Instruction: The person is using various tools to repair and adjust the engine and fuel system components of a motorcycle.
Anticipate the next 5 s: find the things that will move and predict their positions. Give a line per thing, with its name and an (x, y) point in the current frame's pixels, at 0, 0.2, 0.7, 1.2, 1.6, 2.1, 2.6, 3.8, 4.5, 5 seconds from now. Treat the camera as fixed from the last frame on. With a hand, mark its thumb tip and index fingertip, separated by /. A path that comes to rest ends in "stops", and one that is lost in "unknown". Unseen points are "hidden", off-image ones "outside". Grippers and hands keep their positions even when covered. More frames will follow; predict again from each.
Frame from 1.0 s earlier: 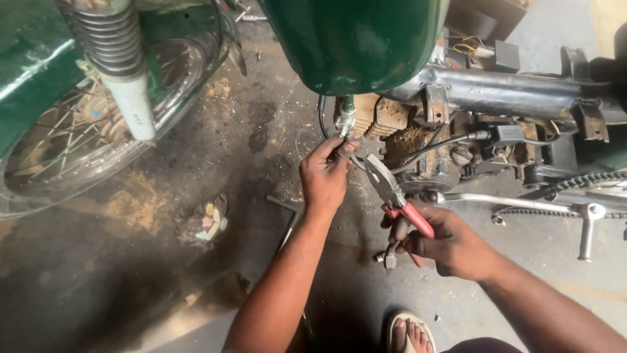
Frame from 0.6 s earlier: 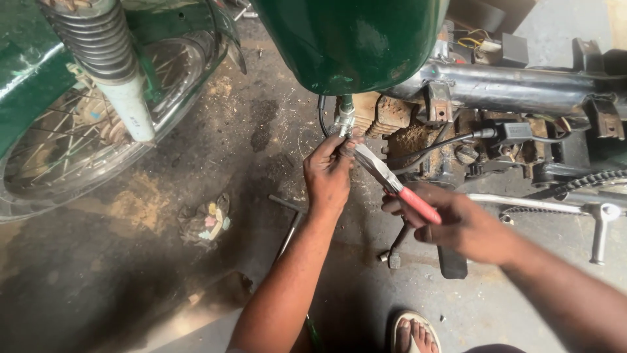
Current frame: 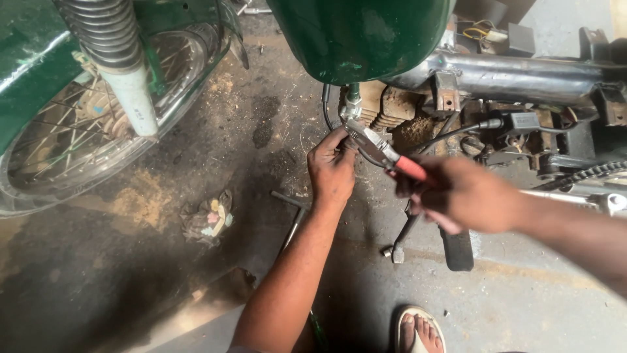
red-handled pliers: (395, 162) (378, 180) (340, 202) (343, 218) (340, 216) (332, 212) (316, 259) (312, 268) (315, 290) (320, 288)
left hand: (356, 140)/(358, 125) (357, 140)/(359, 127) (356, 150)/(361, 145) (348, 150)/(357, 144) (351, 154)/(355, 141) (354, 152)/(354, 137) (351, 143)/(353, 133) (346, 138)/(349, 128) (375, 176)/(362, 162) (381, 174)/(365, 167)
right hand: (411, 203)/(401, 196) (386, 222)/(372, 207) (331, 259)/(328, 216) (345, 267)/(346, 237) (341, 258)/(349, 245) (340, 257)/(339, 238) (339, 298)/(321, 278) (337, 311)/(317, 297) (348, 324)/(309, 312) (351, 323)/(315, 312)

